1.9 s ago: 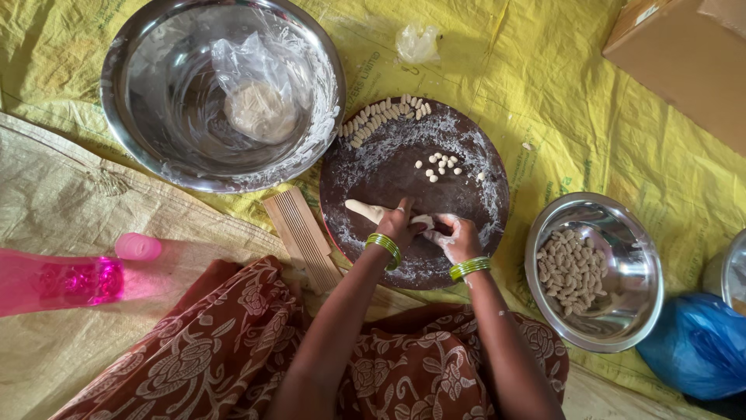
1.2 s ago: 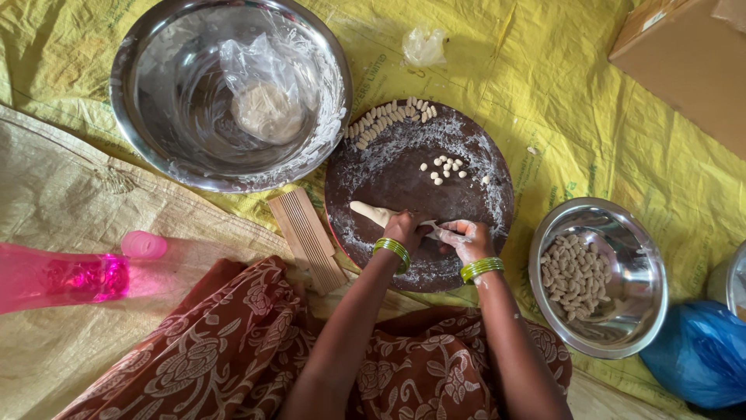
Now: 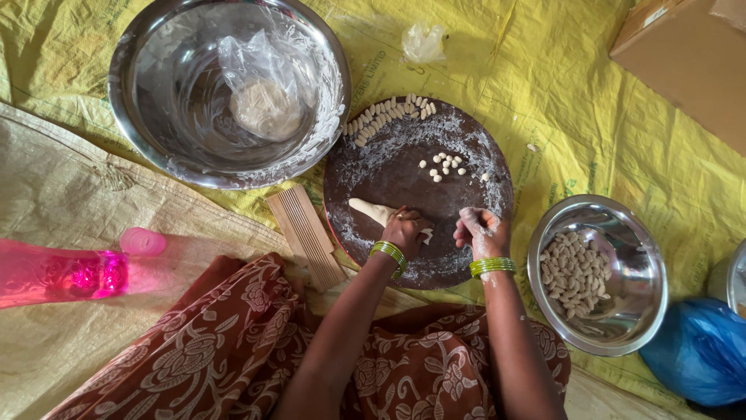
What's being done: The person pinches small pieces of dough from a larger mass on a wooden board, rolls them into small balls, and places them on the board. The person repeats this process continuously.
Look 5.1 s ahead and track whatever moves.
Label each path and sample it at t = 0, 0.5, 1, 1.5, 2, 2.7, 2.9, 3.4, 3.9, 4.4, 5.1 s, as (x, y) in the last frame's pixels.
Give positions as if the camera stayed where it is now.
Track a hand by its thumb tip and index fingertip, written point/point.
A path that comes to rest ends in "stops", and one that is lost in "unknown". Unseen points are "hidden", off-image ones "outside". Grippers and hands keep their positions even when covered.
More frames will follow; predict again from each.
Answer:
small dough ball: (465, 215) (465, 216) (467, 216) (471, 213) (477, 212) (462, 220) (454, 193) (460, 182) stops
small dough ball: hidden hidden hidden hidden hidden hidden hidden hidden (437, 229) (448, 223) (469, 212)
left hand: (426, 235)/(431, 225) (425, 236)/(431, 226) (425, 236)/(430, 225) (424, 237)/(430, 225) (425, 236)/(431, 223) (427, 235)/(434, 216) (428, 229)/(422, 211) (429, 223)/(418, 213) (430, 220)/(419, 209) (429, 229)/(423, 217) (427, 232)/(428, 223)
right hand: (464, 210)/(463, 215) (466, 215)/(464, 213) (466, 217)/(467, 213) (473, 213)/(468, 212) (479, 211)/(480, 205) (460, 217)/(464, 215) (470, 201)/(472, 194) (426, 229)/(433, 219) (434, 227)/(431, 224) (456, 223)/(453, 223) (470, 218)/(472, 203)

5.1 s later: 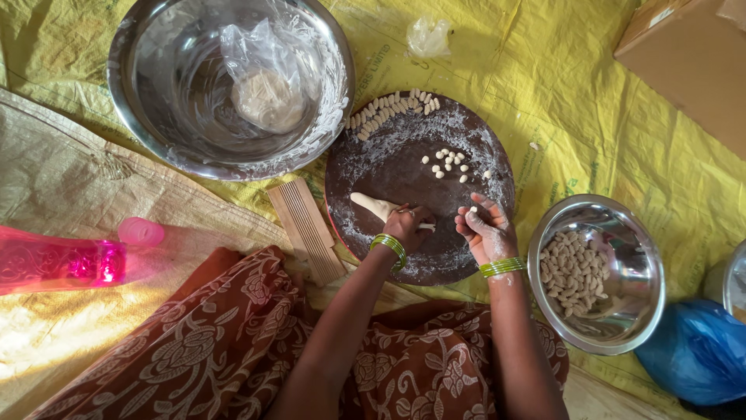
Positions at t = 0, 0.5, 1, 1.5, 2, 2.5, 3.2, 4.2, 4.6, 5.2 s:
small dough ball: (472, 211) (467, 212) (442, 223) (442, 217) (474, 212) (473, 213) (475, 215) (484, 198) (470, 165) (470, 165)
left hand: (429, 231)/(430, 221) (431, 232)/(435, 219) (437, 216)/(439, 216) (429, 204)/(425, 207) (431, 210)/(427, 209) (432, 212)/(427, 212) (432, 214)/(429, 215) (436, 238)/(436, 236) stops
right hand: (473, 217)/(476, 202) (471, 216)/(465, 208) (442, 222)/(447, 211) (450, 218)/(452, 206) (477, 209)/(466, 216) (476, 210)/(470, 206) (479, 214)/(477, 208) (484, 200)/(485, 196) (496, 179)/(501, 167) (488, 178)/(484, 147)

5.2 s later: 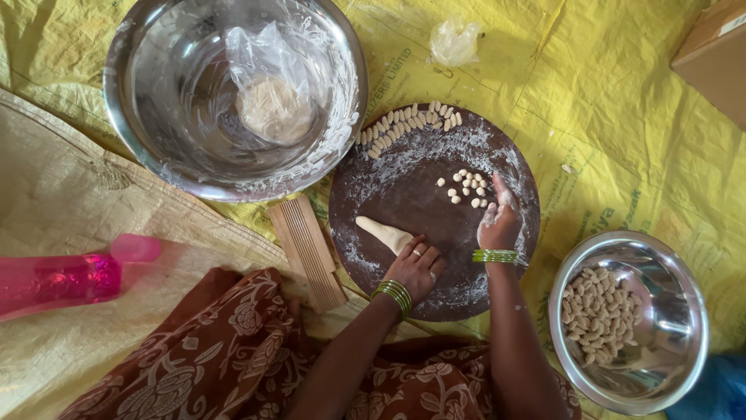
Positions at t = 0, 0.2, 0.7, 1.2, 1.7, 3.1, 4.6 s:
small dough ball: hidden hidden hidden (433, 244) (457, 260) (448, 255) (463, 244)
left hand: (434, 270)/(439, 263) (435, 270)/(440, 264) (431, 260)/(441, 254) (421, 240)/(419, 213) (425, 249)/(425, 245) stops
right hand: (500, 211)/(498, 178) (468, 214)/(454, 205) (482, 223)/(476, 215) (430, 241)/(432, 235) (454, 256)/(455, 250) (456, 253)/(459, 243) (464, 242)/(460, 234)

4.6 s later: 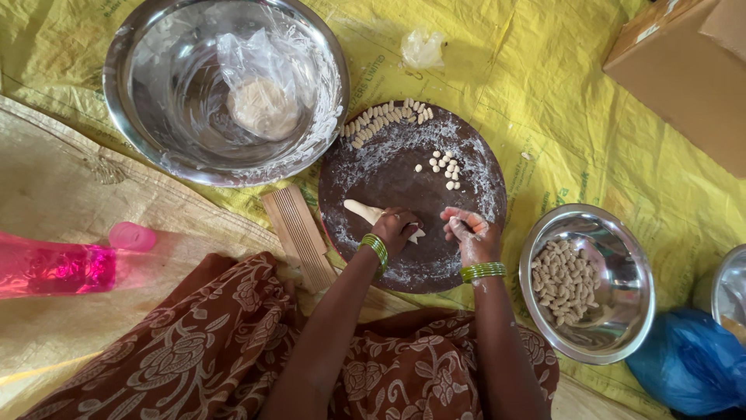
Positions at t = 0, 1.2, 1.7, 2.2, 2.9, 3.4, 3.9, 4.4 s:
small dough ball: (453, 220) (465, 219) (464, 217) (455, 206) (453, 194) stops
small dough ball: hidden hidden hidden hidden hidden (423, 237) (426, 243) (454, 223)
right hand: (453, 220)/(449, 213) (466, 217)/(461, 213) (467, 217)/(463, 210) (451, 226)/(459, 213) (417, 232)/(422, 228) (423, 237)/(422, 233) (428, 243)/(427, 241) (462, 227)/(463, 227)

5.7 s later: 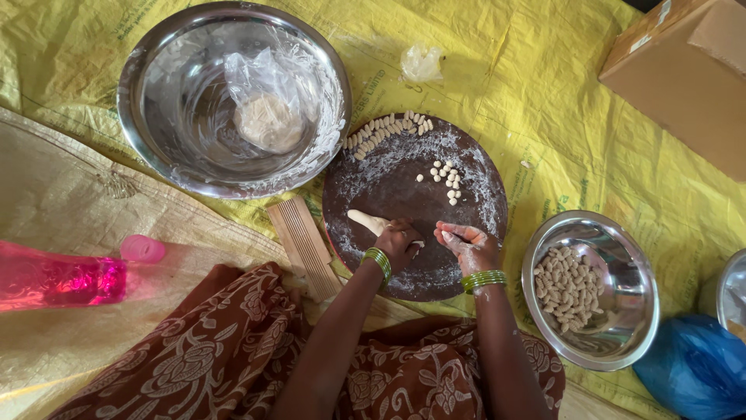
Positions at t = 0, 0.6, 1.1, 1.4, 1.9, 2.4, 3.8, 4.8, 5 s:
small dough ball: (446, 236) (450, 230) (453, 230) (449, 226) (454, 230) (466, 214) stops
small dough ball: hidden hidden hidden hidden hidden hidden (454, 233) (460, 230) (470, 227)
left hand: (416, 248)/(421, 240) (415, 246)/(419, 238) (417, 247)/(418, 240) (417, 246)/(419, 239) (416, 238)/(417, 231) (415, 226)/(412, 218) (409, 241)/(418, 227) stops
right hand: (447, 234)/(445, 227) (458, 232)/(453, 221) (460, 228)/(458, 221) (465, 229)/(459, 220) (460, 227)/(459, 225) (428, 241)/(433, 233) (461, 233)/(455, 229) (462, 231)/(463, 226) (473, 225)/(463, 226)

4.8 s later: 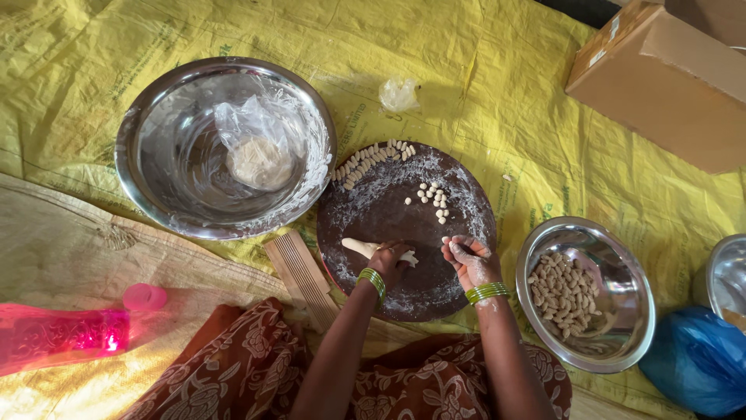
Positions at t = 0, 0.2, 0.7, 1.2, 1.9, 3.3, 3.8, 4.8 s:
small dough ball: (452, 245) (463, 242) (451, 244) (465, 240) (459, 241) (455, 214) stops
small dough ball: hidden hidden hidden hidden hidden hidden (421, 271) (442, 243)
left hand: (405, 264)/(412, 249) (405, 264)/(412, 248) (405, 265)/(412, 249) (406, 265)/(412, 250) (406, 271)/(416, 258) (399, 263)/(396, 223) (398, 265)/(401, 226) (408, 266)/(402, 238)
right hand: (455, 246)/(455, 241) (465, 239)/(456, 241) (462, 242)/(452, 239) (473, 237)/(465, 238) (455, 239)/(464, 238) (420, 267)/(419, 255) (414, 276)/(417, 277) (444, 247)/(440, 239)

